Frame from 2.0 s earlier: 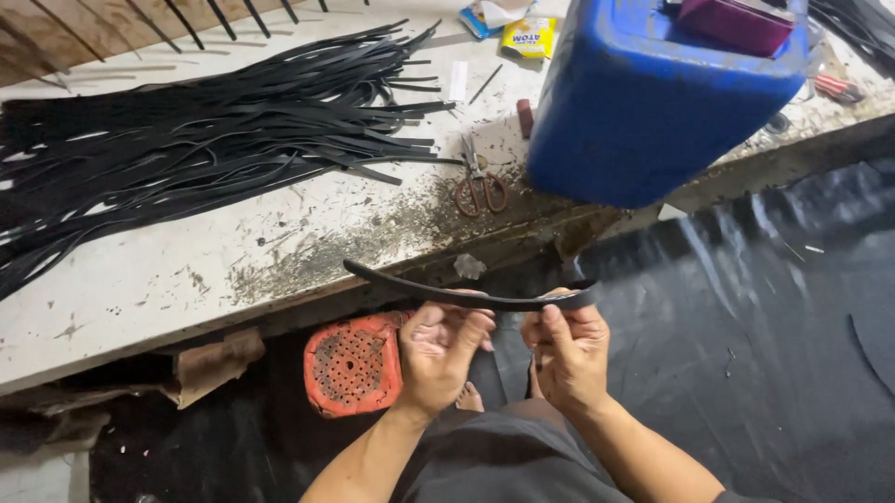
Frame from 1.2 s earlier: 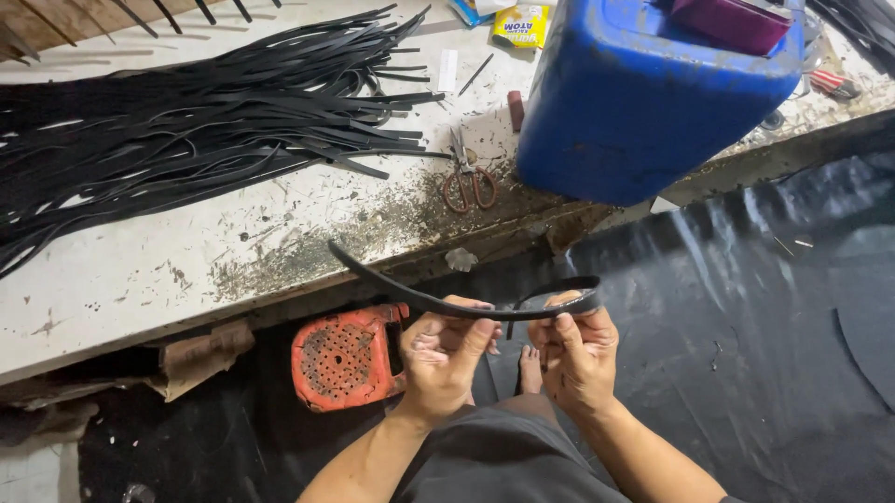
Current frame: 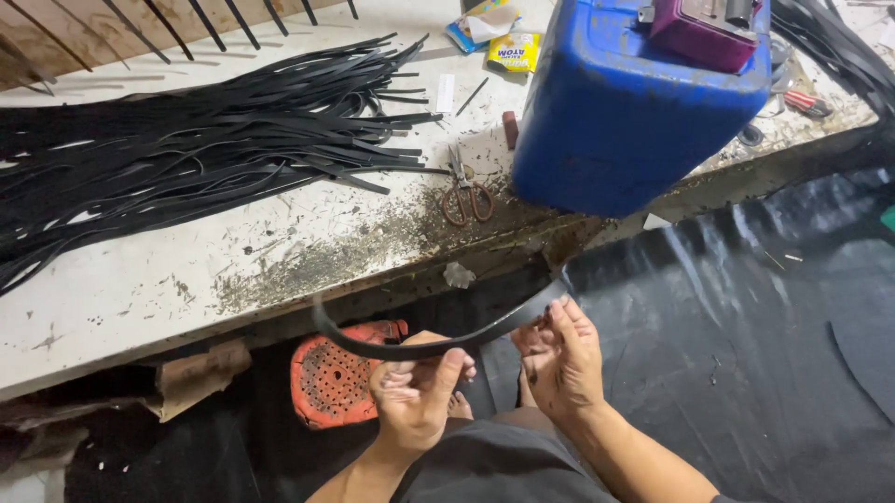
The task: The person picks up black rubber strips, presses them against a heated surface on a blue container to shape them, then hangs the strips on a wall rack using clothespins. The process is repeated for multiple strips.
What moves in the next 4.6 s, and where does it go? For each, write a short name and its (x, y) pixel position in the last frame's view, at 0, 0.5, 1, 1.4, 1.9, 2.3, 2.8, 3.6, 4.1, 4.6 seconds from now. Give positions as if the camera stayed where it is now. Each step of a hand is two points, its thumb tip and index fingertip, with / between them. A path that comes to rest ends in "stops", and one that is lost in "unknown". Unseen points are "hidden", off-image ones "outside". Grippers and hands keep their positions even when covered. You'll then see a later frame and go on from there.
black rubber strip: (454, 344) (452, 364) (448, 385) (444, 406) (511, 417) (541, 410) (572, 420) (603, 399) (605, 409) (585, 408)
left hand: (458, 350)/(465, 367) (447, 378)/(460, 396) (436, 413)/(453, 424) (431, 438)/(449, 439) (507, 439)/(514, 446) (538, 436)/(554, 450) (568, 448)/(580, 453) (563, 439)/(575, 442) (553, 440)/(565, 462) (539, 462)/(549, 480)
right hand: (551, 303)/(557, 328) (529, 322)/(529, 328) (512, 353)/(514, 358) (523, 358)/(521, 362) (554, 394)/(553, 400) (600, 377)/(606, 394) (633, 378)/(640, 391) (717, 352)/(728, 369) (740, 361)/(737, 374) (690, 361)/(702, 378)

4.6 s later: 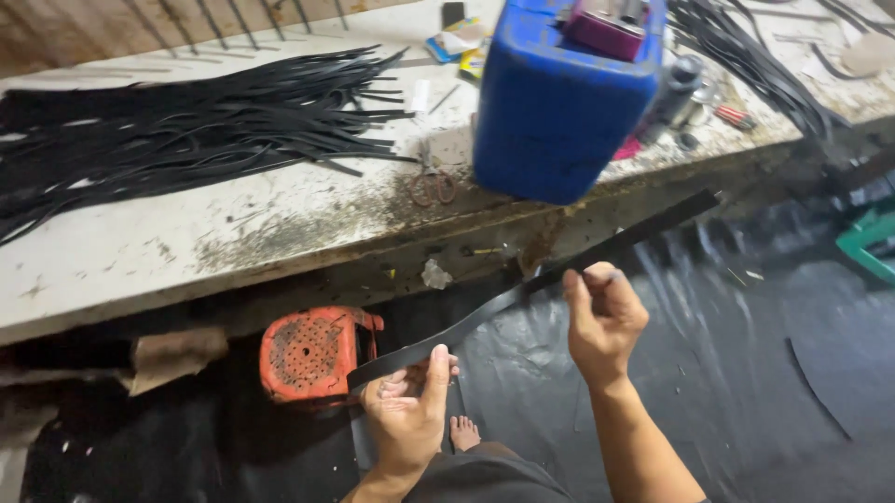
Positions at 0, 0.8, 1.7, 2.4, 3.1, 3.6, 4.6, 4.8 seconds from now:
black rubber strip: (487, 310) (216, 375) outside outside outside outside hidden hidden
left hand: (443, 350)/(452, 369) (207, 392)/(203, 425) outside outside outside outside unknown
right hand: (575, 275)/(583, 288) (264, 327)/(284, 337) (56, 126)/(19, 75) outside unknown

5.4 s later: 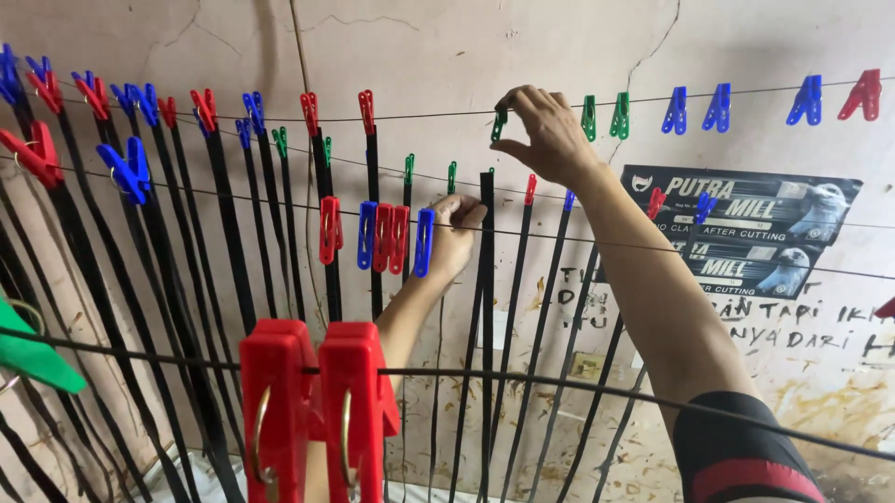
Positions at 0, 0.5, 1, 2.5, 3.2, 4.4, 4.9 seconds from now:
black rubber strip: (487, 342) (480, 327) (476, 313) (435, 314) (438, 302) (430, 384) (430, 384)
green clothespin: (499, 122) (489, 110) (495, 118) (443, 118) (442, 115) (442, 115) hidden
left hand: (485, 207)/(483, 209) (486, 180)/(489, 183) (484, 170)/(488, 174) (424, 243)/(429, 245) (431, 272)/(430, 261) (471, 483)/(471, 452) outside
right hand: (492, 145)/(501, 110) (485, 92)/(489, 91) (492, 99)/(492, 99) (442, 97)/(448, 101) (450, 99)/(455, 90) (495, 377)/(489, 365) outside

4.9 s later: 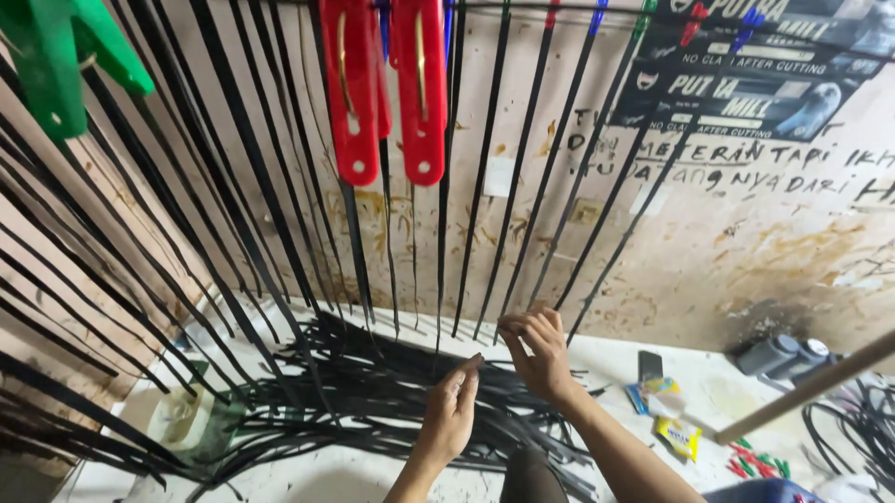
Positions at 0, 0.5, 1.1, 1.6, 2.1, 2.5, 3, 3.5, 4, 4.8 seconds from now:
black rubber strip: hidden hidden hidden hidden (403, 457) (407, 470) (416, 487) (412, 475) (414, 468) outside
left hand: (474, 375)/(482, 359) (459, 420)/(466, 410) (434, 461)/(437, 453) outside/(458, 499) outside outside outside outside outside outside
right hand: (501, 330)/(503, 333) (498, 397)/(506, 406) (487, 433)/(488, 433) (471, 469)/(473, 465) (483, 476)/(479, 465) outside/(499, 495) outside outside outside outside

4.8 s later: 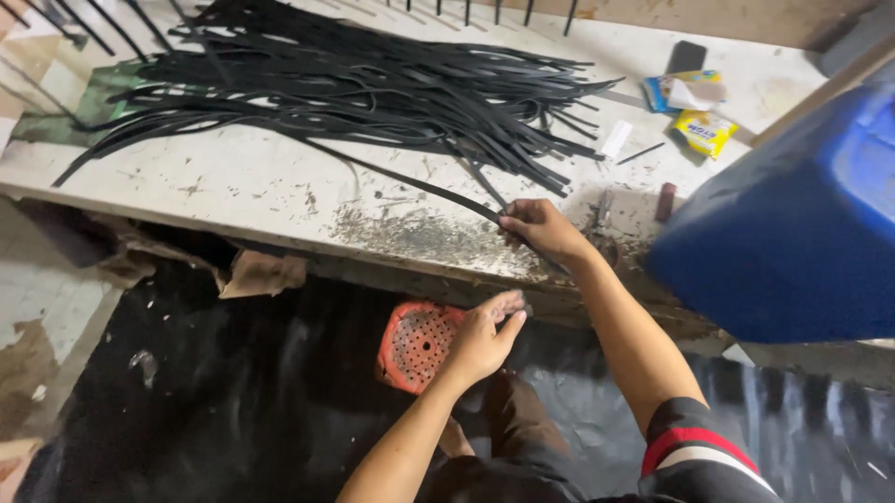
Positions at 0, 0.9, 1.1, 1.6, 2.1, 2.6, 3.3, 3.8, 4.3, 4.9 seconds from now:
black rubber strip: (371, 166) (622, 123) (663, 121) (676, 66) (696, 65) (829, 160) (788, 24) (748, 8) (784, 88) (818, 58)
left hand: (525, 313)/(521, 296) (672, 154)/(670, 148) (734, 147)/(727, 136) (665, 69)/(658, 48) (670, 75)/(668, 55) (825, 172)/(831, 171) (826, 124)/(818, 128) (766, 103)/(745, 112) (827, 145)/(831, 146) (816, 60)/(809, 59)
right hand: (498, 223)/(501, 225) (710, 198)/(706, 201) (737, 188)/(731, 186) (820, 181)/(807, 176) (848, 184)/(842, 166) outside (788, 173)/(779, 180) (849, 183)/(836, 199) (867, 189)/(851, 206) outside

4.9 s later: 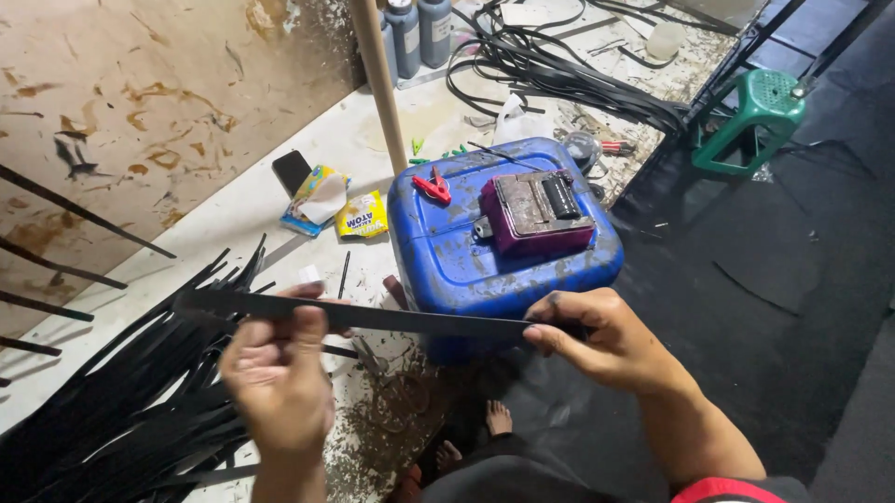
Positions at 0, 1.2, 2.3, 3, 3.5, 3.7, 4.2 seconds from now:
black rubber strip: (308, 312) (402, 146) (447, 138) (441, 162) (423, 190) (394, 201) (386, 196)
left hand: (310, 308)/(309, 294) (540, 146)/(541, 159) (575, 155)/(579, 169) (579, 184)/(587, 175) (531, 185)/(540, 179) (519, 189)/(500, 192) (499, 202)/(491, 200)
right hand: (527, 332)/(533, 338) (577, 186)/(583, 182) (568, 182)/(586, 190) (576, 184)/(595, 192) (563, 190)/(569, 183) (557, 192)/(559, 186) (556, 190)/(562, 190)

